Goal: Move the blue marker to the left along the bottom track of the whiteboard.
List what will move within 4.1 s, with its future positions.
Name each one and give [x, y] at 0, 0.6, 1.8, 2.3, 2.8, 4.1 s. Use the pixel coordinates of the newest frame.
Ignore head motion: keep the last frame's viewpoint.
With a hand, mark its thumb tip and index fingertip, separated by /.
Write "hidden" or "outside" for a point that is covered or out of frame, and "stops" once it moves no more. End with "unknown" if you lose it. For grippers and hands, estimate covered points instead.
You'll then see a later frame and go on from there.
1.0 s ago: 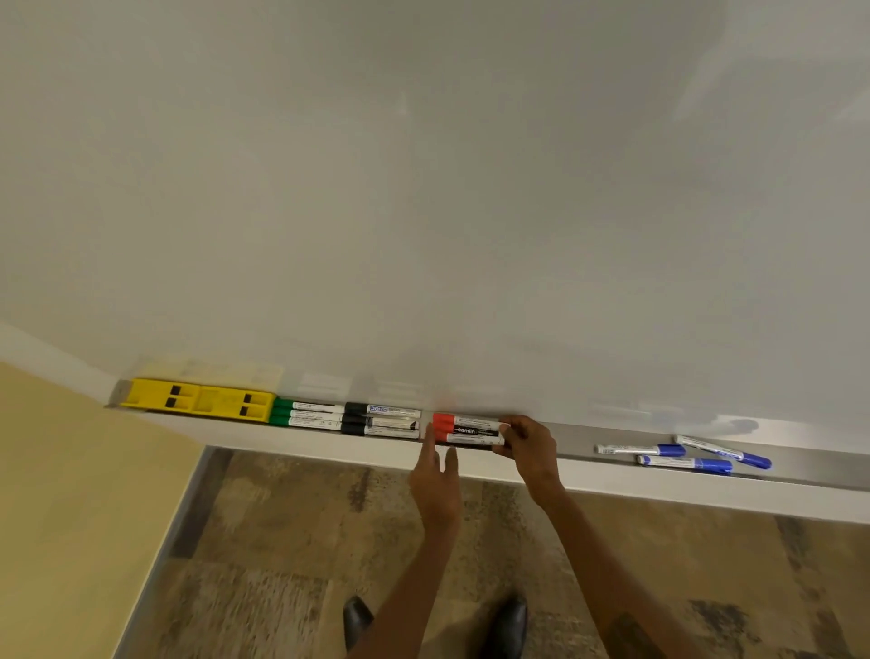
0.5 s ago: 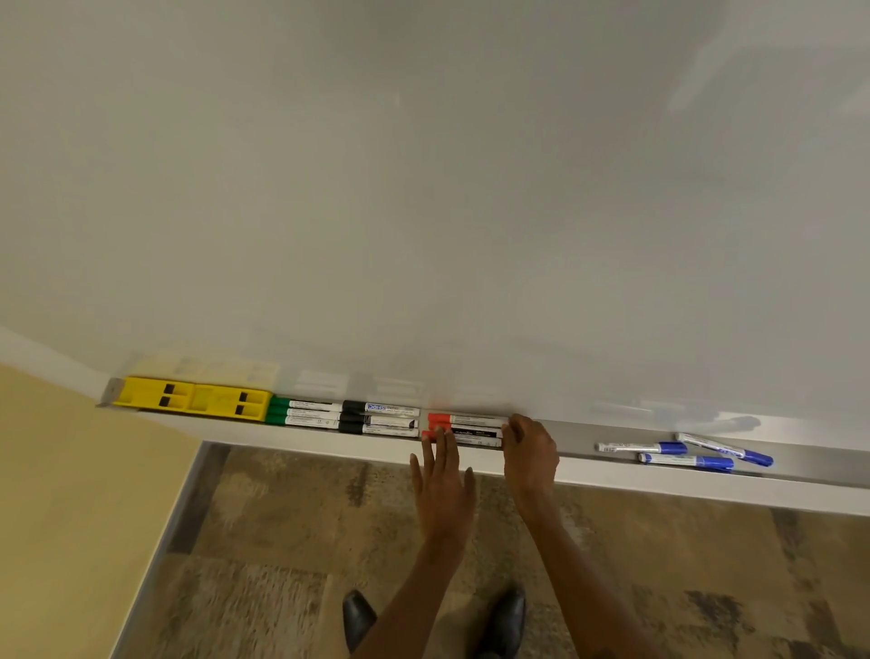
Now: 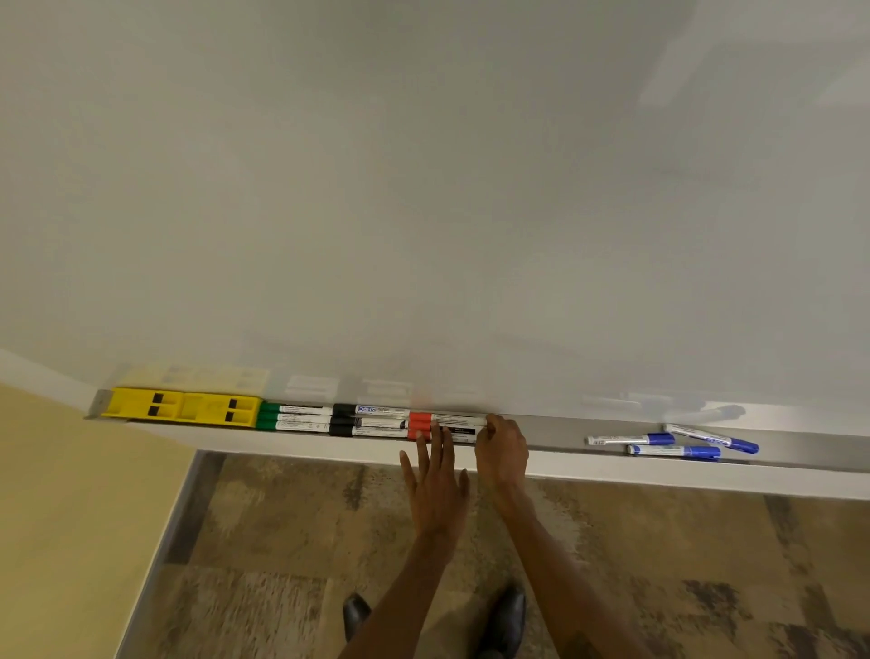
blue-capped marker: [711, 438] [711, 438] [718, 436] [661, 438] [560, 472] [556, 466]
blue-capped marker: [631, 439] [631, 439] [631, 439] [624, 439] [618, 439] [554, 450]
left hand: [465, 465]/[441, 427] [498, 459]/[479, 427] [638, 449]/[633, 439] [663, 463]/[649, 426] [571, 456]/[560, 435] [543, 442]/[543, 434]
right hand: [492, 430]/[485, 423] [532, 431]/[525, 430] [748, 431]/[770, 446] [680, 429]/[708, 413] [629, 447]/[619, 424] [674, 448]/[683, 435]

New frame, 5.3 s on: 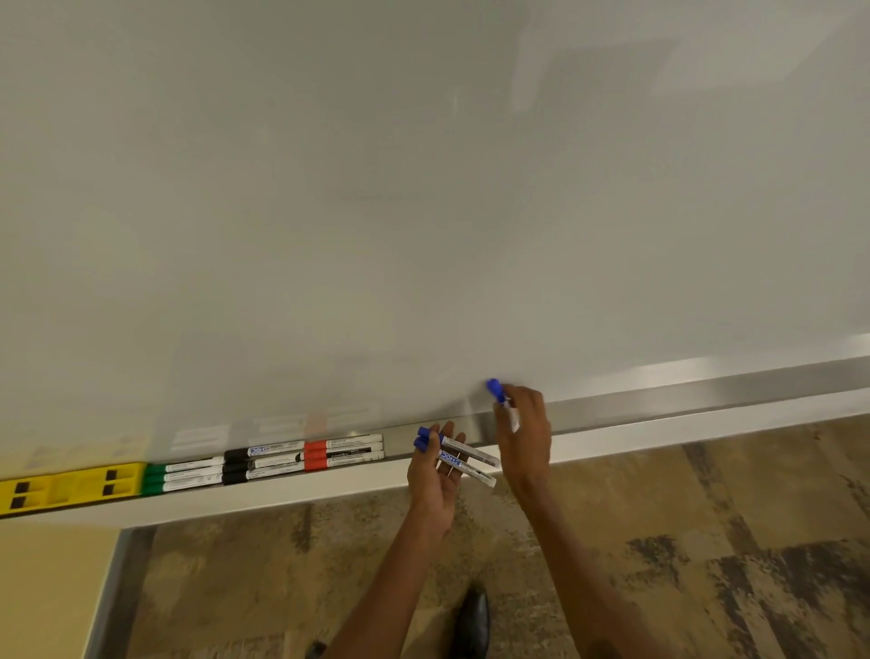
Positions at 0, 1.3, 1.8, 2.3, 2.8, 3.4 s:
blue-capped marker: [455, 463] [426, 450] [428, 447] [426, 447] stops
blue-capped marker: [459, 447] [426, 441] [428, 436] [426, 438] [420, 440] [418, 442]
blue-capped marker: [507, 405] [429, 431] [428, 426] [423, 429] [420, 430] [417, 432]
left hand: [439, 439]/[444, 432] [415, 436]/[407, 435] [404, 455]/[411, 462] [451, 472]/[422, 433] [444, 481]/[415, 440] [426, 482]/[404, 446]
right hand: [500, 408]/[503, 389] [459, 438]/[456, 430] [465, 427]/[458, 418] [459, 424]/[457, 425] [460, 429]/[455, 428] [457, 455]/[458, 425]

